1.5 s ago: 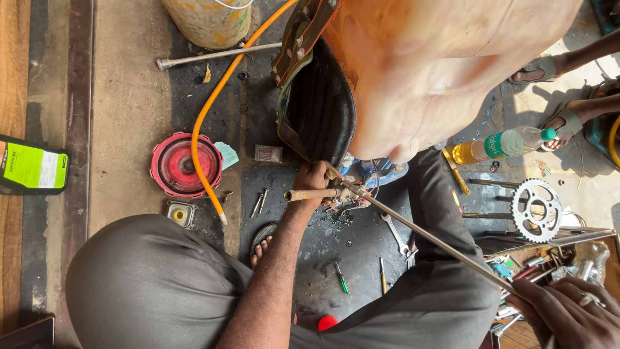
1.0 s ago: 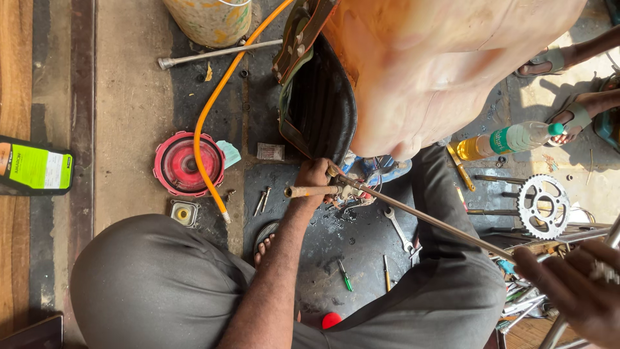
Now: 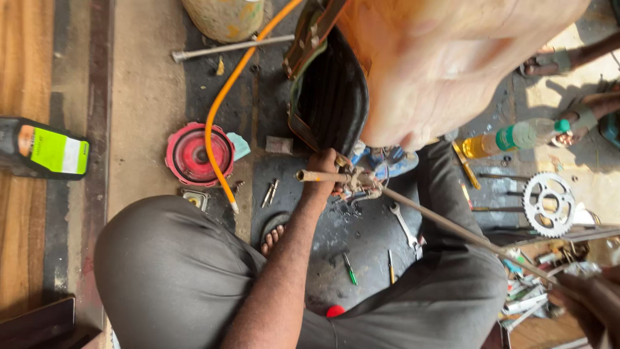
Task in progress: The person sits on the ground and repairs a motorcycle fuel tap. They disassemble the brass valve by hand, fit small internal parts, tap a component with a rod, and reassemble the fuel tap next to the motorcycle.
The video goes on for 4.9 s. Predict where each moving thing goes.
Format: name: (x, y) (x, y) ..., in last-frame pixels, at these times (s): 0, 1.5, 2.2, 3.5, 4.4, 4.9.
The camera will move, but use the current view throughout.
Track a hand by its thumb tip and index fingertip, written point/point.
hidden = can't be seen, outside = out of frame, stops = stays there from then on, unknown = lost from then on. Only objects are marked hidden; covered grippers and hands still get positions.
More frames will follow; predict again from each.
long metal T-handle socket wrench: (470, 236) (466, 258) (441, 252) (465, 331) (408, 230) (408, 230)
brass valve with orange tube and red knob: (353, 179) (353, 178) (346, 179) (357, 185) (361, 192) (363, 192)
left hand: (342, 155)/(354, 159) (339, 149)/(351, 158) (335, 147)/(349, 158) (340, 169)/(352, 176) (335, 181)/(346, 187) (327, 170)/(343, 185)
right hand: (528, 287)/(542, 277) (512, 289)/(508, 276) (565, 249)/(544, 234) (502, 320)/(494, 315) (361, 197)/(339, 193) (355, 191)/(335, 192)

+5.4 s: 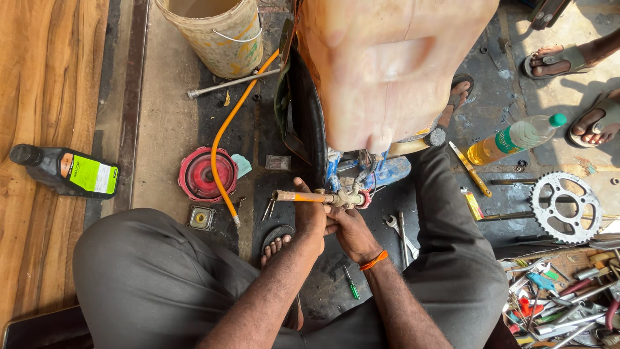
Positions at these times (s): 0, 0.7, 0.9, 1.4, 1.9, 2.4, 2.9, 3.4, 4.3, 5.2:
brass valve with orange tube and red knob: (339, 199) (342, 199) (342, 199) (345, 197) (347, 194) (347, 196) (359, 204) (399, 185) (390, 188) (362, 176)
left hand: (297, 180)/(328, 195) (297, 177)/(313, 197) (299, 175)/(285, 184) (311, 192)/(310, 187) (342, 222)/(317, 197) (339, 233)/(320, 211) (299, 208)/(326, 178) (355, 183)/(350, 173) (375, 169)/(358, 161) (368, 194)/(349, 171)
right hand: (323, 202)/(313, 201) (325, 203)/(315, 194) (327, 204)/(315, 198) (330, 204)/(320, 199) (340, 200)/(322, 196) (328, 204)/(321, 199) (340, 212)/(334, 212) (381, 195)/(390, 178) (370, 193)/(376, 168) (353, 161)/(350, 149)

